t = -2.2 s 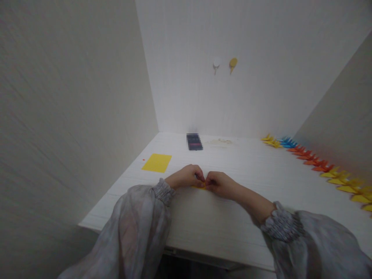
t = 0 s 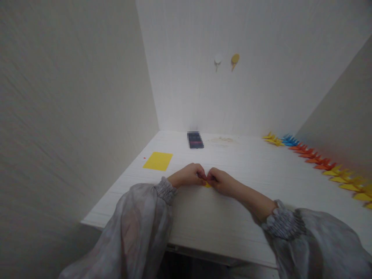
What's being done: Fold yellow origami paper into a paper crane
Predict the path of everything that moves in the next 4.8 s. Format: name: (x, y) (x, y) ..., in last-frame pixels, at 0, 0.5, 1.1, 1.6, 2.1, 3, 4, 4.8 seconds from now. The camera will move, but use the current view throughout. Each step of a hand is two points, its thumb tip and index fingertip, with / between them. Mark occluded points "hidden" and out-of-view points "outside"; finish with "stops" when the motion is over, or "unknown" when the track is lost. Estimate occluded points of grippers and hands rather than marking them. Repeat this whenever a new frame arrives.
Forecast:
right hand: (210, 182)/(209, 182) (211, 183)/(210, 184) (211, 183)/(212, 186) (210, 184)/(213, 184) (211, 184)/(209, 179) (214, 185)/(209, 180) (214, 187)/(208, 190) (215, 187)/(212, 192)

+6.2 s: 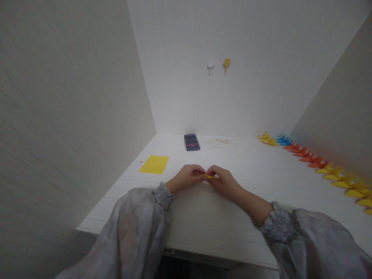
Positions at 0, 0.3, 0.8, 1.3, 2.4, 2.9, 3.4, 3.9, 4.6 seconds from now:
partly folded yellow origami paper: (209, 177) (204, 177) (206, 176) (205, 170) (207, 168) (205, 170) (204, 168) (204, 173) (205, 174)
left hand: (207, 178)/(206, 177) (206, 175)/(204, 178) (204, 175)/(204, 174) (206, 176)/(203, 164) (206, 171)/(201, 158) (205, 170)/(201, 158) (205, 168)/(202, 160) (207, 173)/(204, 164) (207, 176)/(207, 164)
right hand: (207, 178)/(209, 178) (207, 176)/(205, 173) (209, 175)/(209, 175) (210, 170)/(212, 171) (210, 170)/(213, 166) (209, 172)/(208, 171) (209, 172)/(208, 171) (210, 174)/(208, 177) (210, 174)/(209, 178)

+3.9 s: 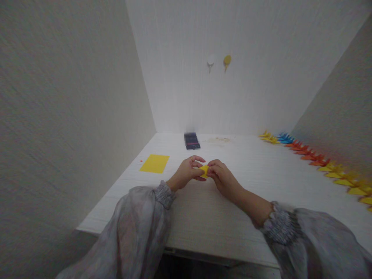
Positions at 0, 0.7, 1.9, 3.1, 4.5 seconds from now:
right hand: (210, 172)/(208, 176) (210, 173)/(209, 177) (210, 173)/(209, 176) (208, 174)/(211, 164) (210, 175)/(204, 174)

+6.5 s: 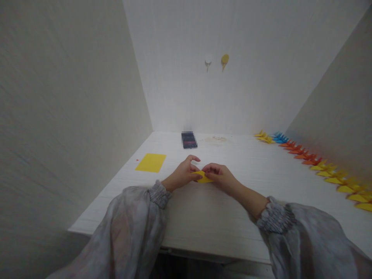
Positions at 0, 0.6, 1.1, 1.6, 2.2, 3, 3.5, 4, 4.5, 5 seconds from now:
left hand: (204, 178)/(199, 163) (202, 182)/(202, 178) (202, 184)/(201, 183) (198, 179)/(201, 178) (198, 180)/(196, 175) (198, 181)/(200, 180) (201, 180)/(199, 181) (198, 181)/(197, 181) (196, 180)/(194, 182) (196, 180)/(194, 181)
right hand: (203, 174)/(202, 172) (207, 179)/(204, 181) (204, 183)/(204, 185) (204, 183)/(204, 185) (204, 183)/(203, 185) (207, 180)/(207, 184) (208, 180)/(208, 184) (206, 179)/(207, 182) stops

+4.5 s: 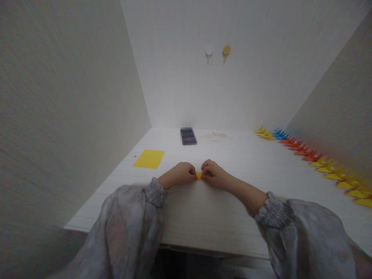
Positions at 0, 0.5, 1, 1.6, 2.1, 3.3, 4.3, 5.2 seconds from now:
partly folded yellow origami paper: (199, 176) (199, 176) (198, 175) (199, 174) (198, 176) (200, 179) (202, 180) (196, 185)
left hand: (195, 177)/(194, 179) (195, 177)/(194, 178) (195, 176)/(194, 176) (199, 177)/(194, 179) (198, 180)/(194, 175) (196, 182)/(198, 178) (196, 173)/(197, 169) (198, 178)/(203, 178)
right hand: (203, 176)/(205, 179) (203, 176)/(205, 179) (203, 175)/(206, 178) (202, 175)/(204, 179) (202, 176)/(203, 177) (206, 180)/(202, 176) (203, 175)/(203, 174) (202, 185)/(202, 185)

